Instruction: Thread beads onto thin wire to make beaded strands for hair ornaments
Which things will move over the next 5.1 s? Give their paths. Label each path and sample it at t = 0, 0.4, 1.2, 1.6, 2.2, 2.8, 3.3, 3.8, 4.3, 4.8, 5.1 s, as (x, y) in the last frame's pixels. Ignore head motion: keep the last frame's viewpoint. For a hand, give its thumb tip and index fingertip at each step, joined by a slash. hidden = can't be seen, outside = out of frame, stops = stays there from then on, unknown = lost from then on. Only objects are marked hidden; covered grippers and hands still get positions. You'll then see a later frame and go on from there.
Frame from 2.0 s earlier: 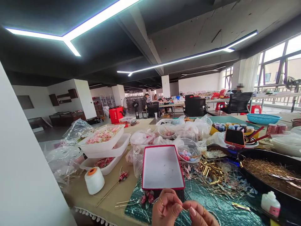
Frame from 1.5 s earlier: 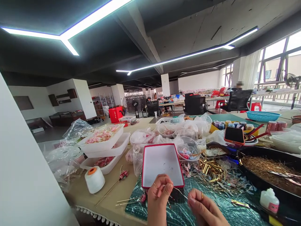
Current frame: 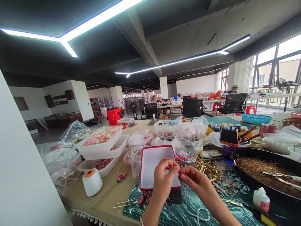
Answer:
thin wire strand with white pearl beads: (186, 200) (189, 198) (199, 191) (199, 193) (212, 192) (206, 188) (209, 187) (207, 187) (213, 187) (207, 193) (205, 198)
left hand: (177, 167)/(180, 168) (179, 166)/(180, 163) (194, 169)/(197, 172) (197, 176)/(202, 180) (194, 198)/(201, 202) (195, 207)/(195, 204) (195, 203)/(191, 205) (194, 204)/(191, 206) (200, 208)/(201, 213) (201, 210)/(202, 204) (203, 182)/(205, 176)
right hand: (184, 176)/(180, 174) (187, 170)/(187, 173) (199, 144)/(198, 147) (202, 136)/(203, 139) (222, 132)/(226, 134) (231, 141)/(235, 141) (234, 144)/(237, 144) (232, 144)/(235, 143) (222, 143)/(224, 144) (208, 143)/(210, 144) (202, 145)/(203, 146)

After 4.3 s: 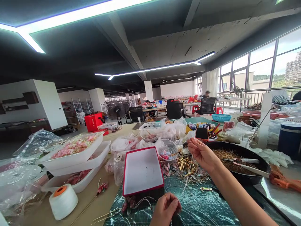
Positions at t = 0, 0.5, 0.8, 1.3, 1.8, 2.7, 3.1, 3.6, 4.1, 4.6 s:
thin wire strand with white pearl beads: (187, 179) (183, 186) (180, 190) (185, 189) (184, 192) (179, 197) (174, 195) (178, 196) (181, 191) (179, 191)
left hand: (178, 201)/(179, 205) (180, 203)/(181, 197) (179, 176)/(181, 171) (178, 173)/(180, 173) (182, 175)/(183, 175) (176, 171)/(177, 173) (175, 172)/(177, 175) (177, 177)/(179, 179) (174, 166)/(177, 164) (176, 161)/(177, 161)
right hand: (193, 140)/(194, 140) (182, 141)/(184, 142) (177, 144)/(179, 145) (182, 145)/(183, 147) (184, 146)/(186, 147) (190, 152)/(191, 153) (189, 152)/(190, 153) (188, 150)/(187, 152) (178, 154)/(177, 157) (176, 156)/(175, 159)

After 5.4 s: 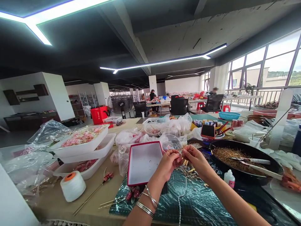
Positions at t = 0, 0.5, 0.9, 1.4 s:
thin wire strand with white pearl beads: (186, 187) (169, 183) (167, 188) (172, 190)
left hand: (180, 155)/(180, 156) (179, 160)/(180, 163) (178, 160)/(180, 163) (179, 163)/(181, 167)
right hand: (185, 150)/(185, 153) (190, 148)/(190, 150) (190, 149)/(191, 151) (187, 151)/(188, 154)

